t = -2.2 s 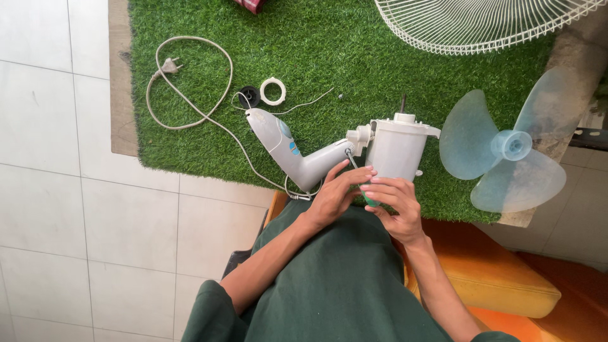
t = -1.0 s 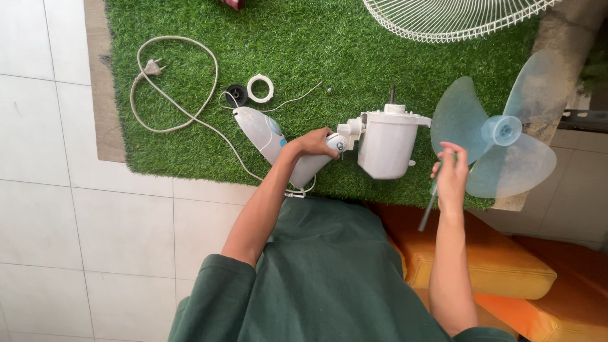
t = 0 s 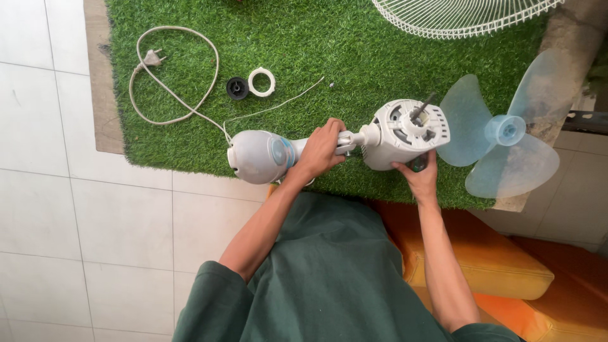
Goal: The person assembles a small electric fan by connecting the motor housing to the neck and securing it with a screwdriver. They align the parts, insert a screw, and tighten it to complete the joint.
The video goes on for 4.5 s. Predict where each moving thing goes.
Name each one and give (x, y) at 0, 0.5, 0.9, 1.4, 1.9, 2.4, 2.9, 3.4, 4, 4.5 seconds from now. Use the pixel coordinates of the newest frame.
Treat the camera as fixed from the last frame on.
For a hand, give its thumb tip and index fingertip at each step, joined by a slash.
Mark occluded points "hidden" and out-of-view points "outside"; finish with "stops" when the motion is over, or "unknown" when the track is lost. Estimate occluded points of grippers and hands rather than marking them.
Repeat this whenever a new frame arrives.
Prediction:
white fan body (motor housing and neck): (350, 142) (350, 154) (350, 153) (349, 150) (348, 147) stops
green-handled screwdriver: (418, 165) (409, 184) (412, 184) (421, 170) (389, 93) (393, 90) (395, 103) (392, 111) stops
small metal nut: (332, 85) (332, 85) (332, 85) (332, 85) (331, 79) (339, 77) (344, 126) hidden hidden hidden
left hand: (343, 159)/(342, 130) (340, 164)/(344, 142) (343, 168)/(343, 136) (346, 166)/(345, 136) stops
right hand: (391, 164)/(420, 135) (385, 173)/(399, 158) (390, 176)/(406, 163) (389, 170)/(391, 173) (332, 79)/(342, 70) (340, 78)/(344, 73) (351, 129)/(346, 121) (349, 137)/(346, 130) stops

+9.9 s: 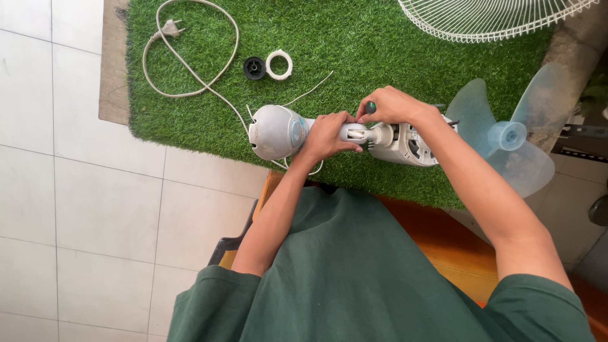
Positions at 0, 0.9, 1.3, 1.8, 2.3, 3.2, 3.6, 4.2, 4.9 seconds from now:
white fan body (motor housing and neck): (359, 134) (358, 132) (358, 131) (360, 131) (361, 129) (362, 121) (361, 122) (361, 119) (362, 114)
green-handled screwdriver: (404, 112) (404, 111) (404, 110) (407, 110) (413, 92) (393, 188) (387, 187) (385, 185) (382, 183)
left hand: (361, 152)/(352, 121) (361, 149)/(353, 118) (362, 150)/(353, 120) (362, 151)/(357, 121) (363, 147)/(358, 119) (353, 110)/(352, 112) stops
right hand: (363, 125)/(360, 118) (362, 123)/(360, 115) (360, 122)/(361, 108) (365, 124)/(364, 113) (402, 80)/(395, 76) (403, 204)/(406, 190) (394, 204)/(400, 188) (393, 202)/(397, 187) (381, 201)/(390, 183)

